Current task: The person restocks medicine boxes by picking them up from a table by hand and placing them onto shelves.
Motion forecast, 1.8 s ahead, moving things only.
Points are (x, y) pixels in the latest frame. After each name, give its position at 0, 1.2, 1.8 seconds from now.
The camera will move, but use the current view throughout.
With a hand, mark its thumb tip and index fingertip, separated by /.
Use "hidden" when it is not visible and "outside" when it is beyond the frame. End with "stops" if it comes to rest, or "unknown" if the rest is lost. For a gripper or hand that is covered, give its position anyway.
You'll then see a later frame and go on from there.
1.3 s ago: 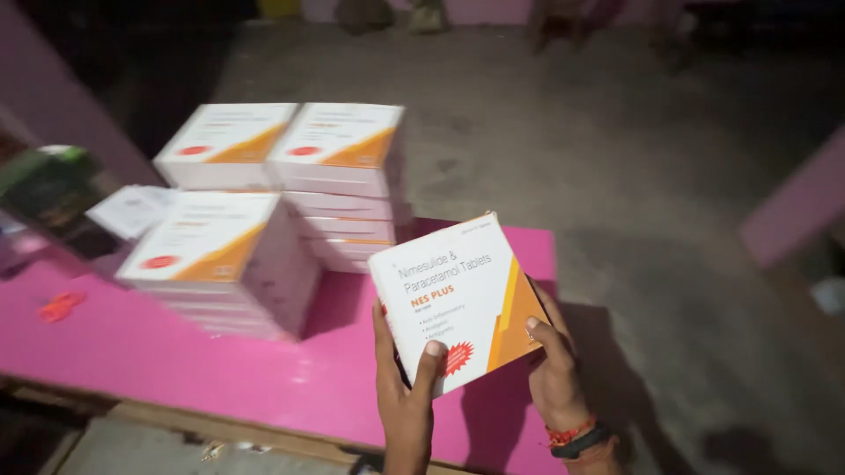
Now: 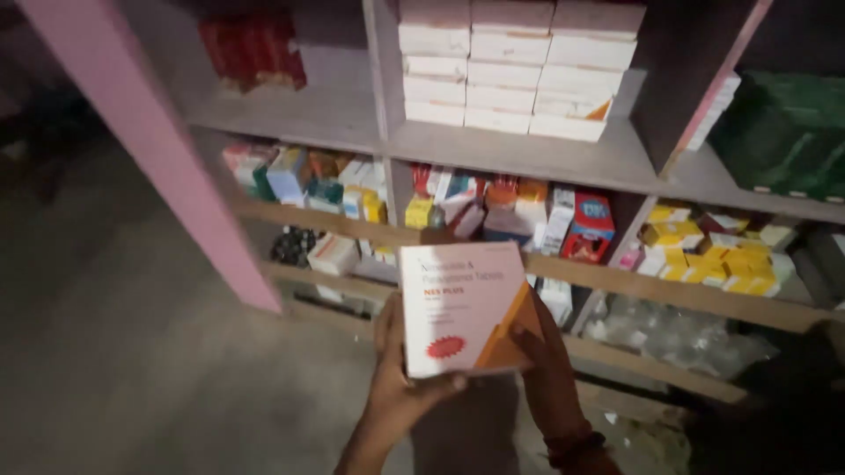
white and orange medicine box: (467, 309) (415, 95) (419, 96)
left hand: (458, 368)/(410, 296) (383, 144)/(370, 126) (356, 216)/(356, 210)
right hand: (518, 326)/(522, 292) (413, 114)/(439, 83) (430, 155)/(437, 144)

